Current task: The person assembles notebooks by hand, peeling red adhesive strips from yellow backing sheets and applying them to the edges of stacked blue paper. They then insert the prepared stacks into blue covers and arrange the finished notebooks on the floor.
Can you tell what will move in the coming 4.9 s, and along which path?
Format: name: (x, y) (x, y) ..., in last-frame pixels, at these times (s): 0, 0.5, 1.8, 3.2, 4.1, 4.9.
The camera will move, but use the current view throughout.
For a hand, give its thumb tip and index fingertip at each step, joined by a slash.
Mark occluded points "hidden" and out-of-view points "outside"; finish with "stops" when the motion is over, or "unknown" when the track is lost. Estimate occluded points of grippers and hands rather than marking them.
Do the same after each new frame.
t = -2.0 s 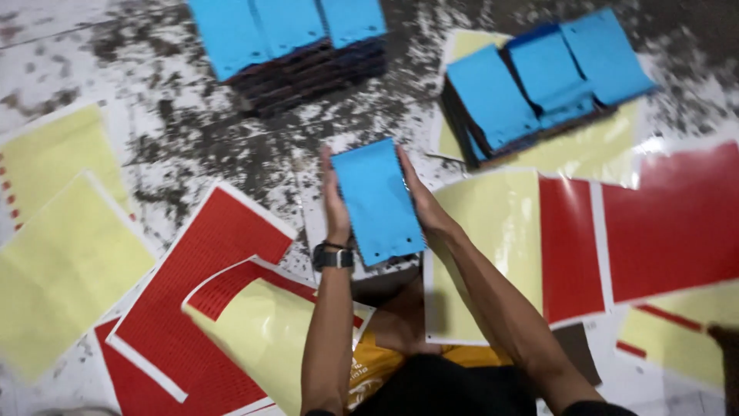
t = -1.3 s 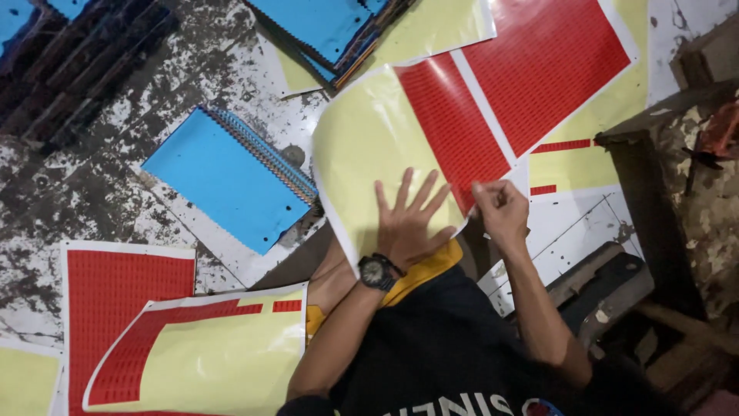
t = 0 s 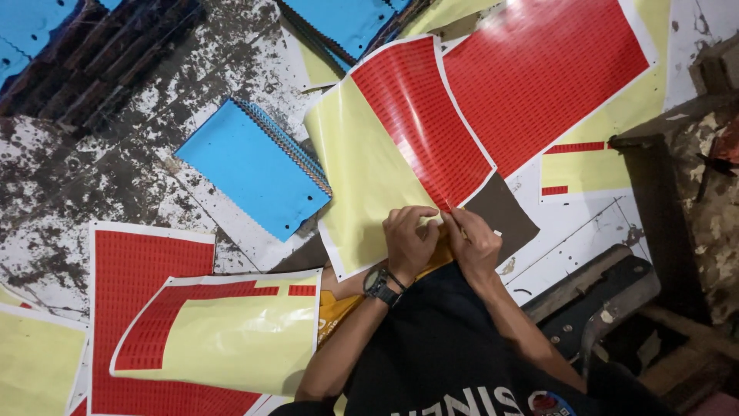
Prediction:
small red sticker: hidden hidden hidden hidden (416, 179) (395, 172)
left hand: (435, 221)/(438, 215) (434, 217)/(436, 208) (443, 212)/(431, 189) (444, 213)/(430, 186) (439, 213)/(419, 188) (416, 196)/(394, 177)
right hand: (441, 215)/(451, 211) (450, 211)/(457, 210) (457, 216)/(465, 199) (445, 210)/(455, 197) (441, 204)/(452, 195) (433, 213)/(452, 196)

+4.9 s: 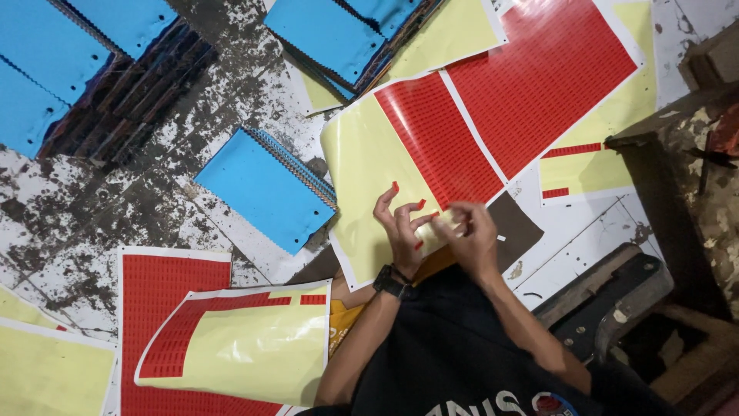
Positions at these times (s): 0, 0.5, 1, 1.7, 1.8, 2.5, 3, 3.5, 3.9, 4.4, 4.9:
small red sticker: (435, 215) (435, 215) (434, 214) (432, 218) (433, 218) (431, 214) (431, 211) (336, 226) (231, 242) (229, 233) (237, 213)
small red sticker: (395, 186) (396, 187) (394, 189) (394, 192) (394, 192) (391, 191) (397, 190) (272, 211) (199, 229) (194, 224) (200, 221)
small red sticker: (418, 245) (418, 247) (418, 244) (417, 246) (416, 247) (411, 239) (409, 240) (292, 286) (246, 290) (240, 282) (246, 272)
small red sticker: hidden hidden hidden hidden hidden (414, 247) (410, 248) (296, 297) (252, 302) (247, 293) (252, 283)
small red sticker: hidden hidden hidden (419, 257) (418, 257) (416, 254) (413, 255) (299, 308) (256, 312) (250, 303) (256, 292)
left hand: (415, 207)/(394, 191) (405, 209)/(395, 193) (396, 211)/(388, 195) (395, 213)/(386, 198) (395, 213)/(387, 197) (389, 209)/(383, 195) (388, 207)/(385, 195) (254, 243)/(273, 218) (198, 255)/(231, 234) (190, 250)/(226, 231) (199, 244)/(230, 218)
right hand: (434, 222)/(451, 205) (440, 207)/(451, 206) (416, 257)/(424, 252) (438, 209)/(451, 201) (439, 208)/(451, 202) (419, 267)/(426, 256) (423, 241)/(433, 218) (316, 203)/(304, 189) (244, 234)/(241, 234) (243, 226)/(242, 227) (244, 209)/(247, 208)

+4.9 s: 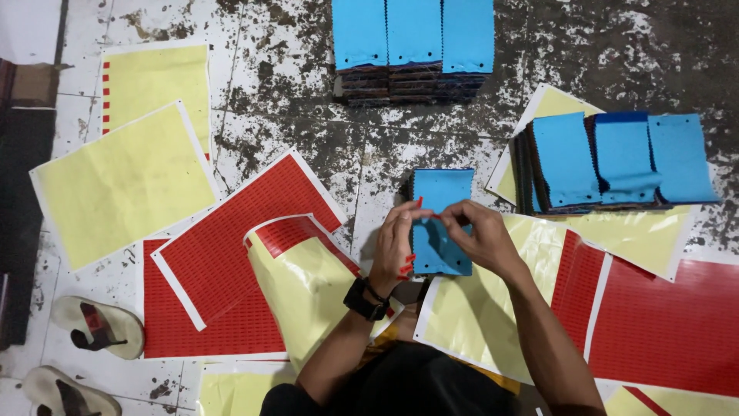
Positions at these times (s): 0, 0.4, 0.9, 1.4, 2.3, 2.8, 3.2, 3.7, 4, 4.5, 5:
small red sticker: (435, 216) (426, 181) (425, 175) hidden hidden hidden hidden hidden hidden hidden hidden
small red sticker: (419, 201) hidden hidden hidden hidden hidden hidden hidden (414, 190) (425, 189) (407, 187)
small red sticker: (410, 258) hidden hidden hidden hidden hidden hidden hidden (391, 220) hidden hidden
small red sticker: (403, 276) hidden hidden hidden hidden hidden hidden hidden (386, 227) hidden hidden
left hand: (408, 214)/(434, 216) (402, 204)/(406, 196) (402, 193)/(415, 184) (404, 190)/(421, 176) (404, 195)/(419, 169) (396, 190)/(410, 180) (405, 181)/(418, 178) (388, 183)/(393, 173) (402, 185)/(408, 171) (408, 199)/(420, 172) (393, 192)/(404, 173)
right hand: (444, 219)/(443, 219) (435, 185)/(434, 183) (433, 180)/(432, 178) (436, 179)/(434, 164) (431, 192)/(430, 189) (434, 181)/(434, 181) (429, 185)/(431, 180) (441, 173)/(438, 174) (446, 215)/(440, 205) (433, 194)/(433, 191) (434, 187)/(432, 181)

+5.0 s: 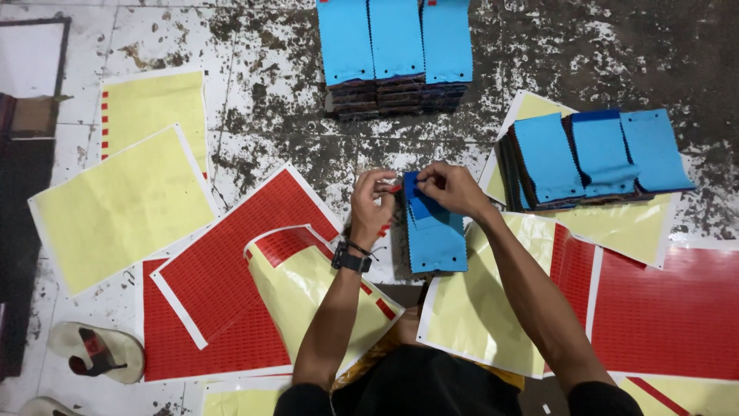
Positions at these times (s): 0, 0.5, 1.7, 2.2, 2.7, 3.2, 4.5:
small red sticker: (396, 188) (410, 189) hidden (412, 178) hidden hidden hidden
small red sticker: hidden hidden hidden hidden (387, 213) (398, 218) (399, 203)
small red sticker: hidden hidden hidden hidden (383, 219) (392, 224) (397, 207)
small red sticker: hidden hidden hidden hidden (378, 226) (387, 230) (396, 210)
left hand: (384, 194)/(393, 175) (397, 192)/(409, 173) (398, 192)/(409, 181) (382, 180)/(391, 173) (394, 187)/(396, 167) (404, 192)/(408, 172) (411, 179)/(405, 166)
right hand: (422, 187)/(420, 181) (417, 192)/(416, 191) (418, 186)/(417, 181) (425, 173)/(425, 176) (437, 222)/(434, 210) (422, 196)/(421, 194) (425, 180)/(424, 164)

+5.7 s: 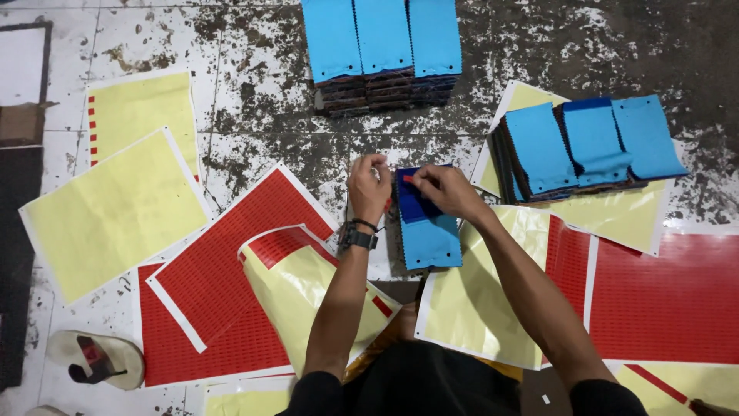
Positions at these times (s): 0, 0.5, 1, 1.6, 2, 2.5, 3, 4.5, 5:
small red sticker: (388, 203) (390, 206) (385, 205) (400, 203) (406, 177) hidden hidden hidden hidden
small red sticker: (386, 209) (389, 212) (381, 211) (398, 208) (381, 212) (390, 210) (381, 206) (405, 174) hidden
left hand: (382, 166)/(384, 160) (401, 175)/(395, 167) (391, 170)/(389, 166) (396, 158)/(400, 163) (390, 176)/(394, 167) (402, 176)/(396, 169) (380, 159)/(387, 160) (400, 176)/(392, 162) (388, 166)/(406, 168)
right hand: (416, 182)/(412, 184) (408, 177)/(409, 177) (414, 169)/(421, 173) (407, 204)/(405, 201) (413, 179)/(412, 180) (414, 180)/(413, 162) (421, 218)/(421, 204) (421, 171)/(426, 171) (421, 180)/(426, 181)

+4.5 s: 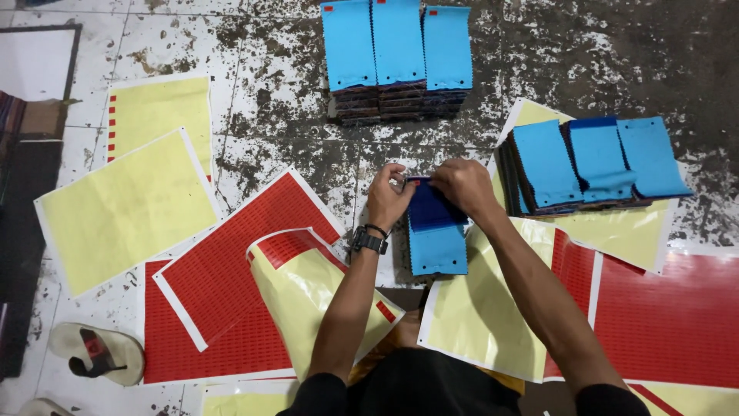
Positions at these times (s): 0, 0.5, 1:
left hand: (411, 184)/(404, 171) (399, 174)/(416, 177) (404, 177)/(422, 182)
right hand: (431, 181)/(436, 180) (432, 189)/(436, 190) (446, 243)/(431, 209)

